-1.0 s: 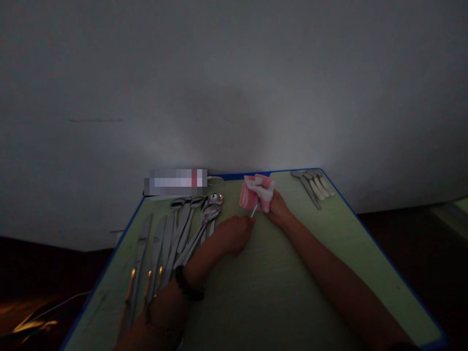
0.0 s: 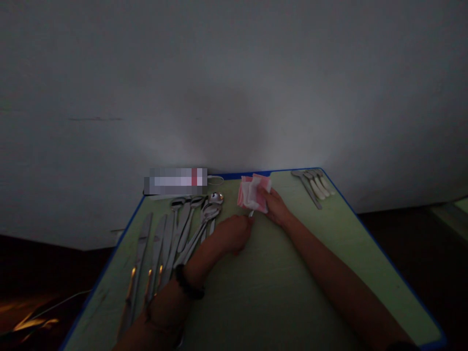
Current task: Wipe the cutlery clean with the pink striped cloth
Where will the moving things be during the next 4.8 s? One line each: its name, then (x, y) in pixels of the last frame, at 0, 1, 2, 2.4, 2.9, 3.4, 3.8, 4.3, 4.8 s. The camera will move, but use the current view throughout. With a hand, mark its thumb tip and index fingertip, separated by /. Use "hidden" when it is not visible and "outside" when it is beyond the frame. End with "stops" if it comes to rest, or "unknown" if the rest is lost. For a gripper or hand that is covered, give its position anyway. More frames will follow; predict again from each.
small steel spoon: (252, 212) (253, 211) (246, 202) (242, 199) (257, 215) (256, 218) (254, 217) (254, 222) (256, 222)
left hand: (251, 225)/(247, 232) (253, 221)/(248, 232) (237, 210)/(232, 216) (230, 201)/(236, 200) (254, 257)/(263, 241) (251, 256)/(260, 248) (257, 252)/(260, 249) (241, 236)/(246, 224) (214, 212)/(214, 204)
right hand: (258, 190)/(254, 187) (261, 185)/(257, 185) (273, 178)/(265, 186) (261, 187)/(255, 186) (265, 185)/(257, 186) (258, 187)/(252, 186) stops

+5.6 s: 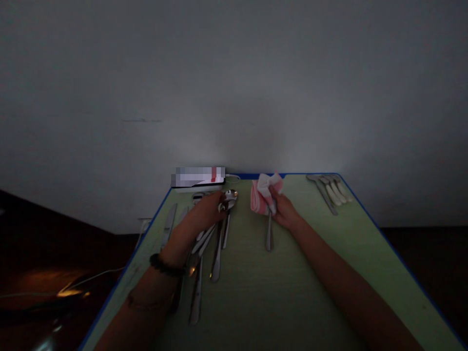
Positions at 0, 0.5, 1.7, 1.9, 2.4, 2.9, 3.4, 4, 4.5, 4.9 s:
small steel spoon: (270, 220) (270, 221) (270, 220) (270, 220) (263, 210) stops
long oval steel spoon: (209, 235) hidden (211, 231) (222, 220) stops
round steel soup spoon: (230, 197) (223, 199) (218, 203) stops
left hand: (223, 213)/(227, 204) (223, 205)/(221, 194) (236, 203)/(231, 198) (259, 215)/(254, 221) (261, 221)/(256, 226) (258, 220)/(257, 220) (260, 219)/(261, 214) (261, 217)/(261, 221) stops
right hand: (269, 188)/(264, 187) (269, 189)/(264, 187) (270, 187)/(265, 186) (272, 185)/(265, 186) (269, 190)/(270, 187) (273, 187)/(270, 186) (274, 187)/(266, 193) (277, 184)/(270, 184) (269, 190)/(268, 184) (277, 182)/(268, 181)

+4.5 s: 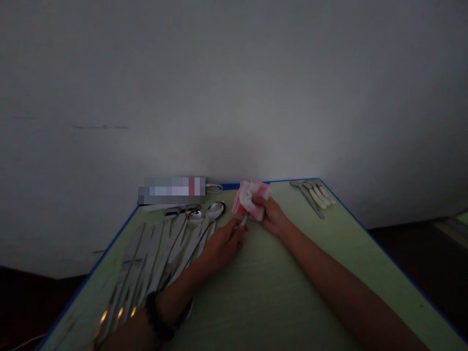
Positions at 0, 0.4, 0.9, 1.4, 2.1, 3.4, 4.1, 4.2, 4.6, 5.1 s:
left hand: (243, 228)/(247, 232) (245, 231)/(247, 234) (244, 232)/(246, 234) (246, 233)/(247, 234) (250, 233)/(248, 246) (246, 242)/(248, 253) (250, 246)/(248, 250) (252, 246)/(249, 248) (253, 245)/(248, 248) (251, 244)/(246, 251)
right hand: (254, 199)/(253, 193) (261, 189)/(252, 190) (253, 199)/(250, 196) (258, 192)/(248, 192) (263, 188)/(254, 187) (258, 191)/(251, 190) (258, 192)/(251, 191) (258, 192)/(251, 191) (257, 193)/(250, 192) (260, 191)/(257, 189)

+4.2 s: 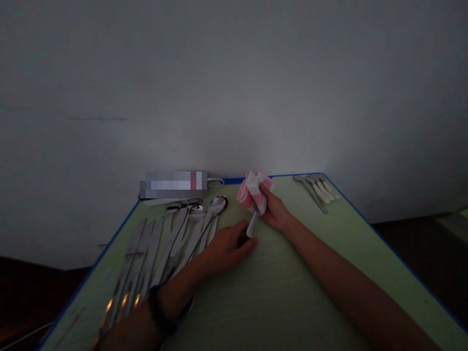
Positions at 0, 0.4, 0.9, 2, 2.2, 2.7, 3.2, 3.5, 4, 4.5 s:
pink striped cloth: (254, 191) (254, 192) (258, 192) (263, 188) (257, 191) (262, 188) (255, 193) (260, 189) (264, 189) (254, 195)
left hand: (255, 240)/(252, 242) (256, 239)/(251, 242) (253, 238)/(249, 245) (255, 240)/(248, 249) (254, 236)/(249, 248) (255, 242)/(248, 250) (253, 232)/(252, 244) (248, 224)/(253, 215) (252, 233)/(257, 216) (248, 231)/(253, 224)
right hand: (260, 185)/(253, 185) (259, 186)/(252, 186) (263, 185)/(260, 183) (273, 181)/(266, 182) (262, 185)/(259, 187) (273, 181)/(264, 184) (259, 187)/(256, 188) (271, 182)/(262, 181) (267, 183)/(262, 186) (260, 186)/(254, 189)

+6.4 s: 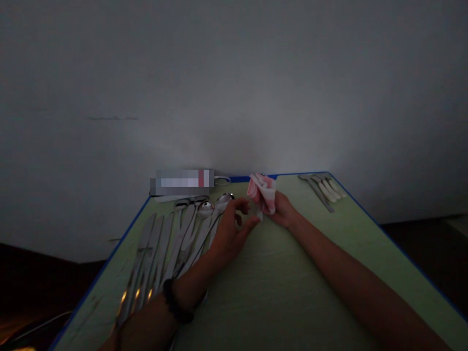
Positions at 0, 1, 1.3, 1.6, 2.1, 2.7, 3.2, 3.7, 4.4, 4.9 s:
pink striped cloth: (262, 192) (267, 188) (262, 191) (267, 186) (269, 186) (264, 191) (270, 187) (263, 193) (272, 188) (269, 191)
small steel spoon: (260, 210) (263, 210) (257, 203) (260, 202) (260, 203) (247, 198) (258, 202) (248, 200) (264, 211) (260, 209)
left hand: (256, 217)/(250, 204) (256, 229)/(253, 238) (249, 213)/(252, 221) (249, 218)/(249, 228) (246, 216)/(249, 224) (224, 199)/(233, 200) (240, 211)/(248, 215) (227, 204)/(232, 201) (255, 223)/(253, 235) (244, 222)/(245, 234)
right hand: (262, 190)/(259, 187) (270, 182)/(266, 182) (264, 186)/(261, 186) (278, 180)/(271, 180) (271, 181)/(268, 184) (264, 188)/(263, 182) (276, 179)/(267, 184) (264, 187)/(262, 184) (289, 176)/(273, 177) (280, 178)/(269, 191)

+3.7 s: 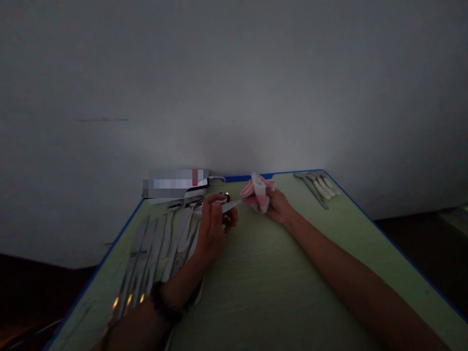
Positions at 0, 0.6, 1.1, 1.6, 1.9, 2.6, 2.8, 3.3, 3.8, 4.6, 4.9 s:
pink striped cloth: (257, 192) (267, 187) (263, 190) (264, 189) (262, 190) (258, 191) (257, 192) (261, 188) (248, 194) (251, 191) (251, 190)
small steel spoon: (242, 200) (259, 210) (254, 208) (255, 208) (260, 208) (250, 207) (247, 208) (256, 208) (251, 192) stops
left hand: (220, 204)/(226, 201) (249, 222)/(247, 234) (238, 222)/(239, 233) (244, 222)/(246, 231) (253, 230)/(257, 237) (235, 218)/(245, 231) (236, 217)/(246, 231) (252, 222)/(255, 234) (251, 218)/(251, 232) (247, 213)/(248, 228) (248, 214)/(252, 224)
right hand: (258, 186)/(256, 184) (283, 175)/(268, 176) (274, 177)/(264, 190) (273, 177)/(264, 187) unknown

